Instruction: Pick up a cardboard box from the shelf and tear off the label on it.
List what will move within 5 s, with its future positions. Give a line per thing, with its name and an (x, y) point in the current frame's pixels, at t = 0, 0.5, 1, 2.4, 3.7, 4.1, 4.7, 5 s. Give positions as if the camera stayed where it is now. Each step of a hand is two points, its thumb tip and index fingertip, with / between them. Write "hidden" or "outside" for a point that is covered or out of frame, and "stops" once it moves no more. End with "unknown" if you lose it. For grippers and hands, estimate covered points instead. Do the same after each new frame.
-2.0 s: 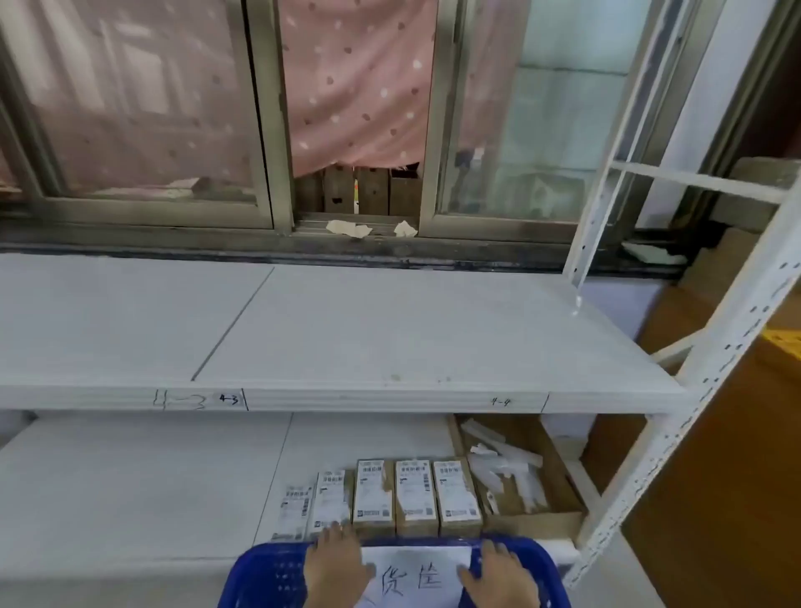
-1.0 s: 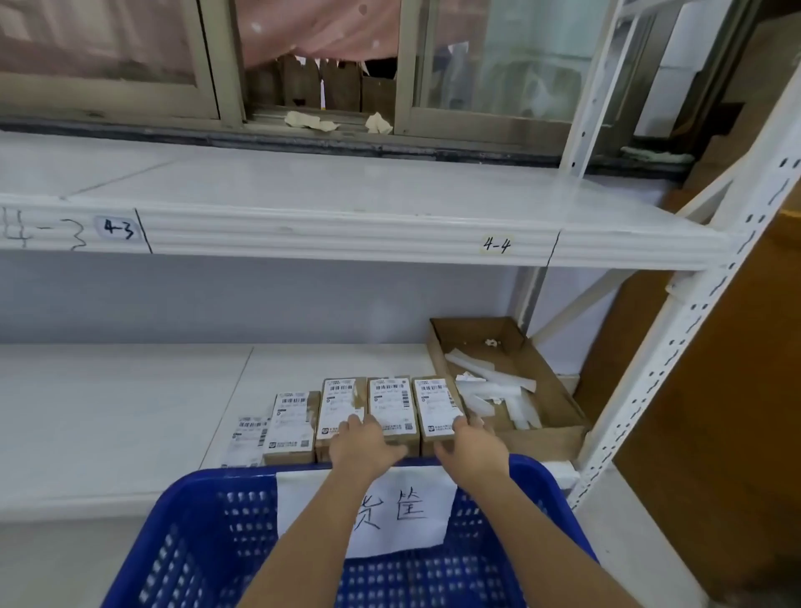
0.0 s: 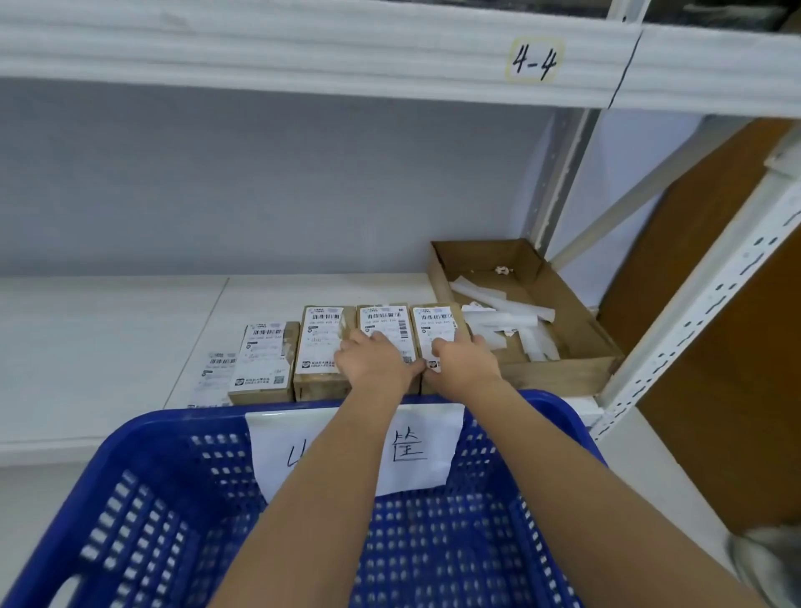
small cardboard box: (438, 338) (442, 342) (442, 341) (400, 333) outside outside (317, 568) (312, 563)
small cardboard box: (387, 338) (388, 340) (386, 338) (306, 321) (305, 330) stops
white shipping label: (436, 332) (438, 337) (440, 336) (402, 327) outside outside (318, 575) (317, 568)
left hand: (422, 356)/(366, 338) (417, 364)/(378, 357) (424, 363)/(369, 350) (327, 373)/(245, 323) outside/(248, 492) outside/(208, 506) outside/(244, 525) outside/(262, 530)
right hand: (424, 362)/(436, 348) (419, 373)/(457, 338) (420, 373)/(456, 341) (378, 382)/(421, 319) outside/(365, 580) outside outside/(294, 588) outside/(289, 604)

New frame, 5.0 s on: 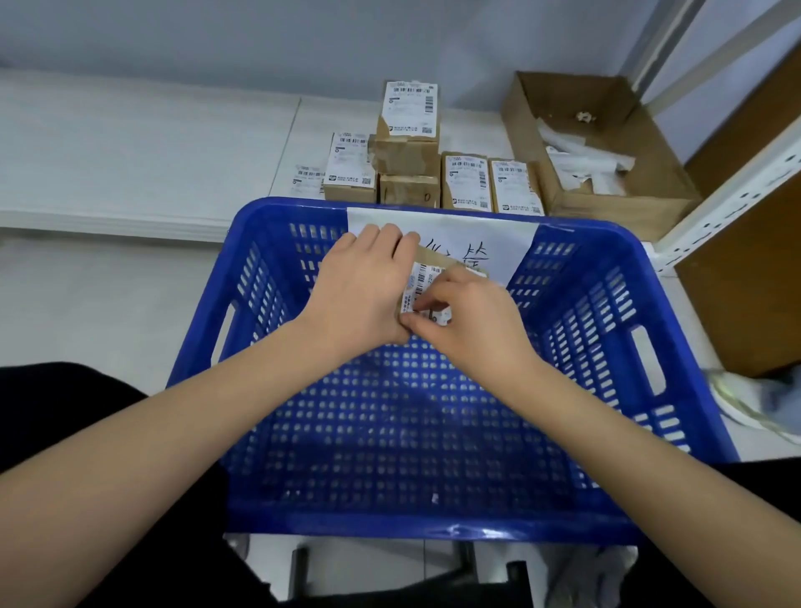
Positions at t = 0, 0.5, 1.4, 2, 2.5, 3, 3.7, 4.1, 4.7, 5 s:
small cardboard box: (425, 288) (419, 292) (436, 289) (442, 295) (429, 300) (434, 294) stops
white shipping label: (428, 292) (426, 295) (445, 285) (457, 293) (441, 301) (448, 295) (444, 281) (440, 287) (448, 280) (444, 285)
left hand: (390, 351)/(388, 263) (382, 362)/(389, 273) (403, 342)/(406, 239) (401, 349)/(415, 259) (412, 347)/(415, 245) (416, 357)/(412, 254) (392, 303)/(401, 239) (411, 338)/(402, 245) (398, 315)/(405, 242) (413, 345)/(404, 248)
right hand: (398, 311)/(411, 307) (398, 312)/(403, 308) (406, 302)/(416, 298) (430, 345)/(441, 346) (430, 317)/(436, 318) (418, 318)/(428, 308) (418, 317)/(428, 327) (416, 321)/(426, 321) (422, 316)/(429, 327) (427, 315)/(438, 318)

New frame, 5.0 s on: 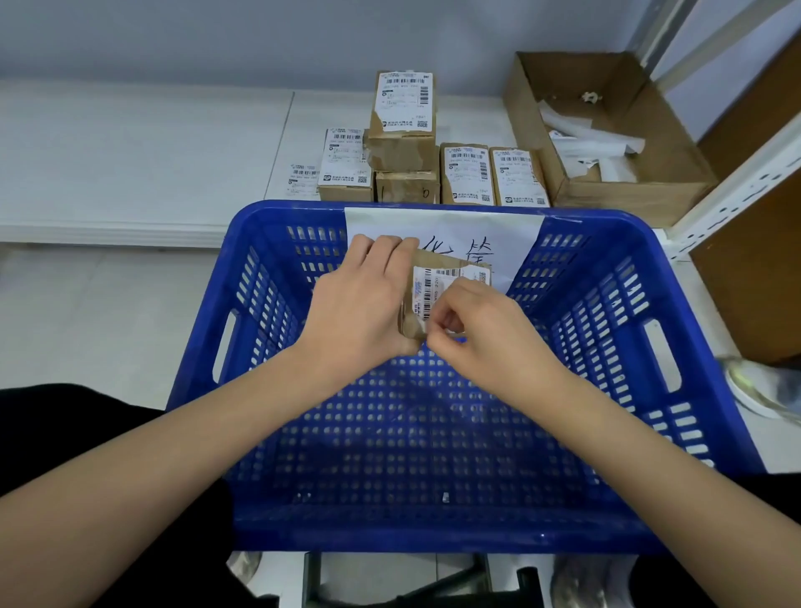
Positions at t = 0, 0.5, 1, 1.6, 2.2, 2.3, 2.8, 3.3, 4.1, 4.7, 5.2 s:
small cardboard box: (431, 295) (435, 298) (447, 313) (454, 313) (454, 320) (454, 321) (463, 308) (463, 312) (471, 302) (445, 328) (456, 320)
white shipping label: (444, 291) (450, 294) (457, 306) (466, 308) (466, 318) (469, 316) (483, 301) (483, 305) (501, 297) (463, 322) (475, 319)
left hand: (415, 353)/(402, 253) (420, 347)/(407, 256) (428, 357)/(422, 271) (433, 361)/(422, 272) (428, 365)/(422, 281) (429, 366)/(423, 278) (442, 339)/(427, 263) (441, 351)/(426, 268) (450, 343)/(424, 253) (406, 388)/(396, 290) (424, 378)/(412, 284)
right hand: (427, 322)/(439, 325) (427, 318)/(440, 330) (413, 324)/(452, 330) (437, 313)/(456, 332) (431, 312)/(450, 332) (435, 314)/(454, 334) (435, 302)/(459, 325) (443, 300)/(460, 324) (464, 287)/(487, 322) (427, 312)/(452, 341) (464, 295)/(474, 323)

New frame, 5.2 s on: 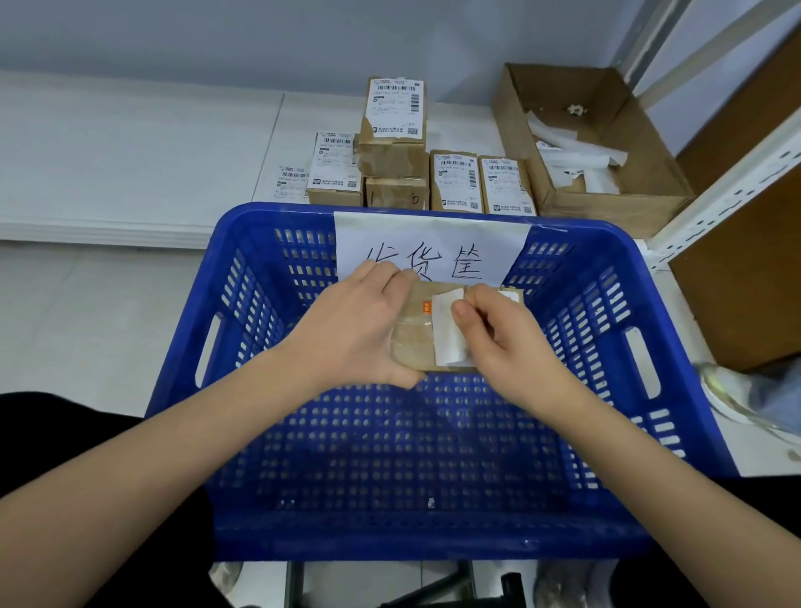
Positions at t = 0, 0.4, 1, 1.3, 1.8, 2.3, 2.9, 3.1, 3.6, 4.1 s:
small cardboard box: (444, 327) (434, 327) (432, 321) (433, 320) (432, 318) (425, 313) (439, 305) (432, 318) (433, 331) (436, 325)
white shipping label: (463, 326) (452, 328) (454, 322) (456, 317) (453, 318) (449, 307) (464, 293) (458, 303) (453, 333) (460, 328)
left hand: (412, 385)/(401, 290) (404, 387)/(395, 296) (397, 381)/(392, 290) (402, 379)/(397, 291) (398, 385)/(392, 290) (388, 383)/(382, 295) (406, 361)/(394, 276) (399, 384)/(390, 277) (427, 371)/(403, 294) (426, 363)/(404, 282)
right hand: (453, 302)/(462, 331) (443, 316)/(425, 308) (463, 342)/(419, 327) (438, 346)/(422, 329) (437, 321)/(439, 303) (436, 318)/(432, 324) (420, 316)/(433, 312) (419, 328)/(428, 331) (425, 330)/(434, 336) (434, 324)/(441, 327)

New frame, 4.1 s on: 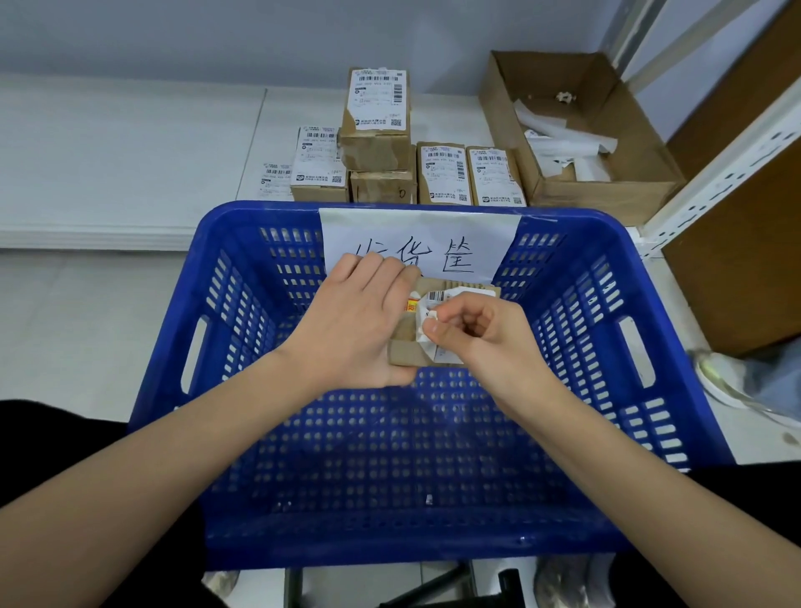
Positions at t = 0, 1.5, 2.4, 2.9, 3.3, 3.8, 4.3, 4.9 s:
small cardboard box: (424, 321) (407, 321) (408, 332) (414, 323) (415, 314) (407, 323) (405, 321) (408, 330)
left hand: (415, 360)/(390, 278) (410, 385)/(377, 304) (415, 383)/(384, 307) (417, 367)/(389, 287) (413, 363)/(387, 278) (398, 376)/(377, 290) (400, 372)/(376, 289) (395, 389)/(377, 295)
right hand: (422, 321)/(428, 324) (420, 323)/(421, 316) (415, 330)/(420, 339) (431, 320)/(437, 329) (441, 300)/(444, 310) (443, 305)/(443, 319) (414, 321)/(419, 327) (423, 318)/(432, 341)

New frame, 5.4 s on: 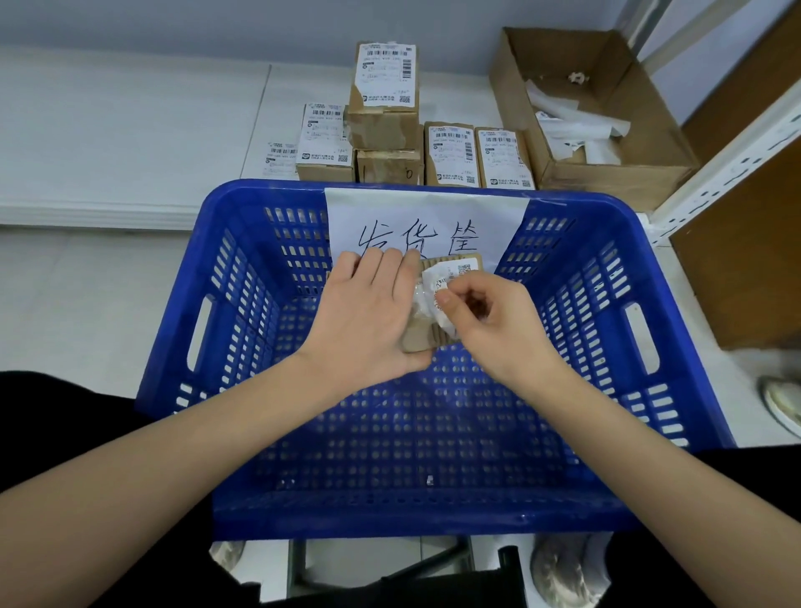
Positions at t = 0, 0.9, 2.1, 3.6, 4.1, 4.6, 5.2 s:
white shipping label: (447, 291) (459, 285) (460, 286) (465, 291) (464, 293) (456, 288) (460, 295)
left hand: (428, 344)/(392, 264) (397, 349)/(381, 253) (402, 349)/(382, 263) (404, 350)/(389, 261) (399, 351)/(392, 250) (391, 350)/(380, 264) (400, 361)/(383, 273)
right hand: (437, 290)/(442, 309) (479, 262)/(485, 281) (483, 272)/(491, 291) (460, 277)/(467, 299) (465, 272)/(469, 286) (446, 294)/(452, 278) (467, 285)/(462, 289)

